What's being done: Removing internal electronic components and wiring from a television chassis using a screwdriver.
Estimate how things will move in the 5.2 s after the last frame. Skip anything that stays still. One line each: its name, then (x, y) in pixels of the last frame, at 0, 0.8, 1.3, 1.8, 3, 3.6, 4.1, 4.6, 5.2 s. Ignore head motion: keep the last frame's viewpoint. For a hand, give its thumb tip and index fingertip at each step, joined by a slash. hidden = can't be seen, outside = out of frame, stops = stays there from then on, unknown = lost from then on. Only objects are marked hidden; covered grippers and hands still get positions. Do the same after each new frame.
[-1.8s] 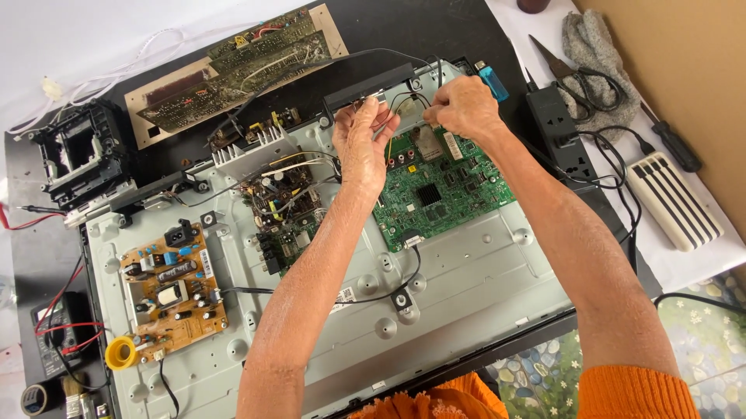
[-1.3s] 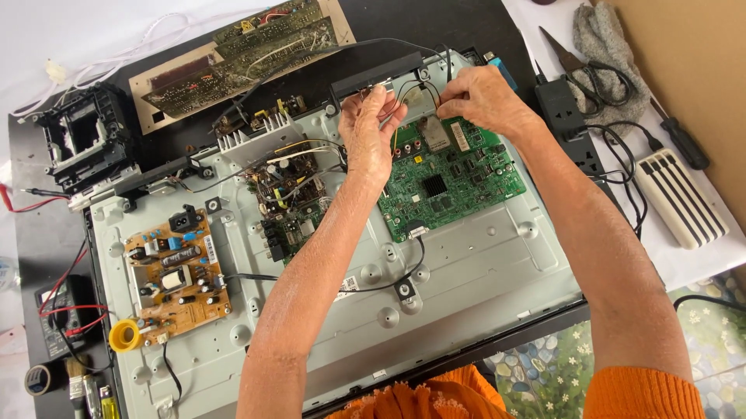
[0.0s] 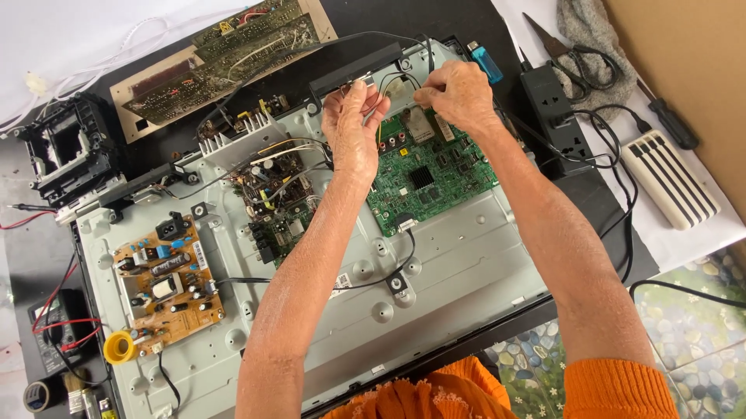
black TV speaker with wires: (357, 73) (357, 73) (344, 60) (345, 63) (355, 35) (362, 54) (365, 70) stops
left hand: (359, 85)/(353, 97) (360, 84)/(352, 94) (348, 70)/(341, 83) (347, 72)/(342, 90) (359, 53)/(352, 55) (365, 66)/(352, 79) (366, 83)/(356, 96) (366, 83)/(359, 95) (365, 85)/(356, 101)
right hand: (413, 95)/(425, 97) (418, 89)/(423, 90) (453, 90)/(447, 93) (456, 88)/(447, 91) (417, 91)/(416, 78) (421, 91)/(424, 91) (419, 100)/(429, 99) (430, 90)/(429, 95) (428, 97)/(438, 103)

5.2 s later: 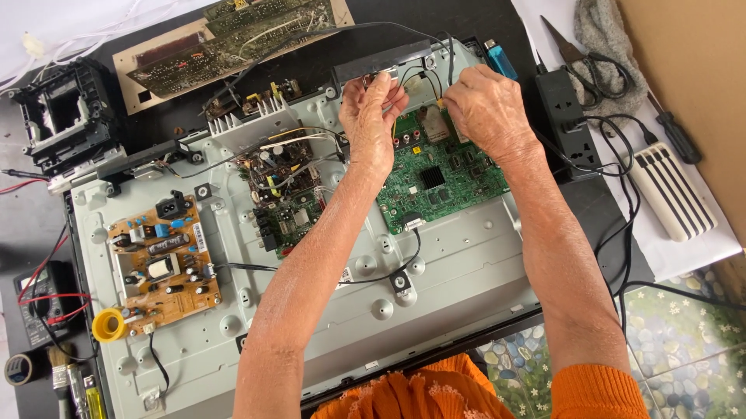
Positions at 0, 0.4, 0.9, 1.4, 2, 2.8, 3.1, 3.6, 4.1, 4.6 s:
left hand: (384, 78)/(373, 93) (383, 79)/(374, 88) (381, 80)/(378, 84) (382, 80)/(376, 89) (383, 79)/(378, 86) (387, 78)/(375, 93) (386, 79)/(375, 91) (387, 73)/(376, 85) (390, 71)/(379, 80) (387, 69)/(382, 72)
right hand: (445, 95)/(455, 102) (447, 94)/(458, 104) (445, 95)/(462, 105) (446, 93)/(458, 101) (441, 95)/(455, 97) (435, 92)/(447, 96) (436, 88)/(445, 95) (438, 102)/(442, 96) (438, 104)/(443, 100) (441, 98)/(443, 92)

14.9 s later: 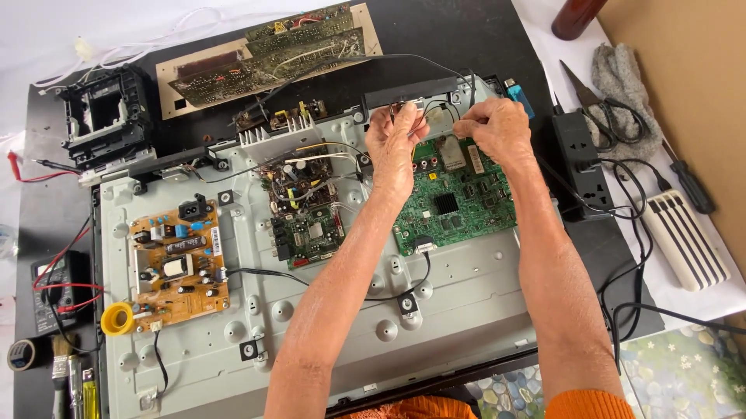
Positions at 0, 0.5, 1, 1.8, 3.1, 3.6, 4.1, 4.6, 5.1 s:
right hand: (456, 124)/(461, 122) (456, 129)/(460, 122) (453, 131)/(460, 121) (472, 115)/(478, 118) (475, 119)/(482, 118) (476, 115)/(481, 118) (462, 122)/(474, 130) (465, 117)/(477, 132) (464, 115)/(478, 127)

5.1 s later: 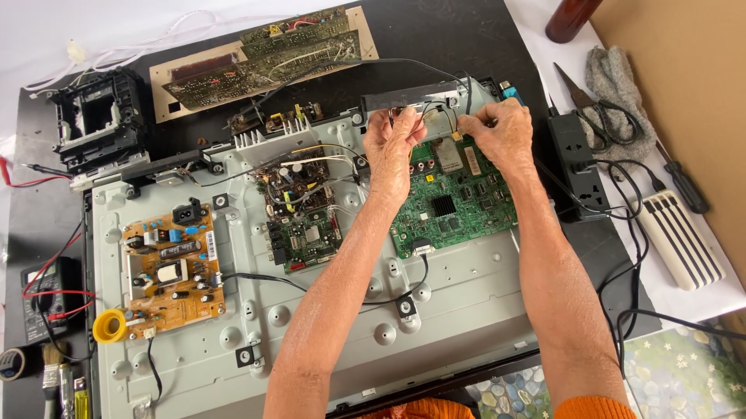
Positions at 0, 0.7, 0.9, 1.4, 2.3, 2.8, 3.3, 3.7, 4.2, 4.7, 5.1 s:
black TV speaker with wires: (410, 99) (422, 98) (415, 84) (397, 68) (400, 78) (404, 77) (406, 75) (414, 73) (419, 67) (418, 79) (413, 91)
left hand: (411, 105)/(404, 110) (427, 112)/(418, 103) (415, 101)/(406, 84) (398, 75)/(386, 86) (398, 87)/(386, 100) (397, 86)/(399, 94) (386, 89)/(395, 96) (390, 89)/(397, 97) (407, 112)/(416, 106) (441, 156)/(431, 143) (448, 187)/(433, 141)
right hand: (459, 118)/(473, 130) (454, 104)/(451, 80) (469, 94)/(474, 65) (479, 97)/(470, 94) (432, 76)/(438, 62) (410, 83)/(440, 48) (397, 84)/(436, 50) (388, 80)/(431, 54) (401, 78)/(439, 46) (400, 89)/(431, 65) (392, 100)/(430, 61)

